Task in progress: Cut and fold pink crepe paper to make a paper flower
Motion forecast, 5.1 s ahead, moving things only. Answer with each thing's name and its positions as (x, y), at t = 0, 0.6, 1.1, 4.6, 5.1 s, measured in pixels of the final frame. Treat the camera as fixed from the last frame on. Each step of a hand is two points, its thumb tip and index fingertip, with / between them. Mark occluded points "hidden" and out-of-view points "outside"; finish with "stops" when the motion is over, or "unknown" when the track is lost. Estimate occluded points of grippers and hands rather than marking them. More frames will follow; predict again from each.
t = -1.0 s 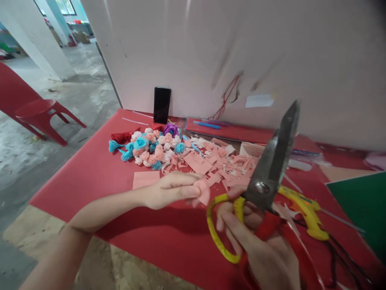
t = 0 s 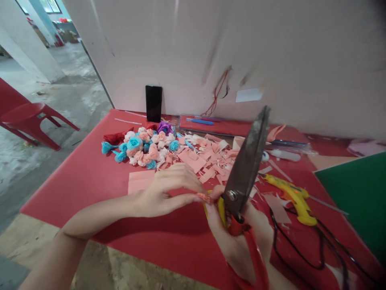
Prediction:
large scissors with yellow and red handles: (233, 198) (231, 186) (233, 190) hidden (174, 181)
small folded pink crepe paper piece: (205, 198) (198, 201) (202, 205) hidden (169, 193)
left hand: (203, 200)/(207, 200) (198, 199)/(205, 200) (200, 204)/(211, 204) (155, 118)/(144, 118) (134, 128)/(131, 136)
right hand: (206, 197)/(207, 199) (200, 202)/(204, 201) (198, 203)/(202, 201) unknown

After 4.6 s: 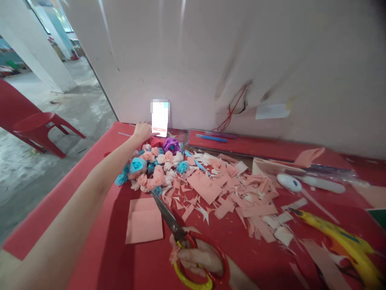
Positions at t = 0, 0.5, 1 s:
large scissors with yellow and red handles: hidden (183, 221) (224, 234)
small folded pink crepe paper piece: hidden (177, 240) (202, 250)
left hand: (161, 132)/(149, 132) (137, 149)/(133, 158) (184, 264)/(190, 275)

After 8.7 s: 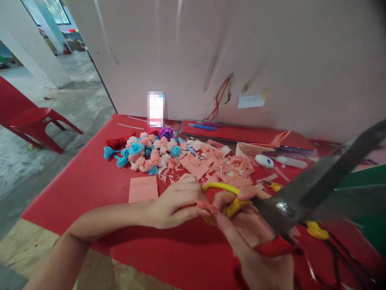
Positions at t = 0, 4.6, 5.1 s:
small folded pink crepe paper piece: (207, 207) (167, 157) (163, 176)
left hand: (211, 214)/(207, 217) (162, 156)/(163, 176) (161, 178)/(161, 188)

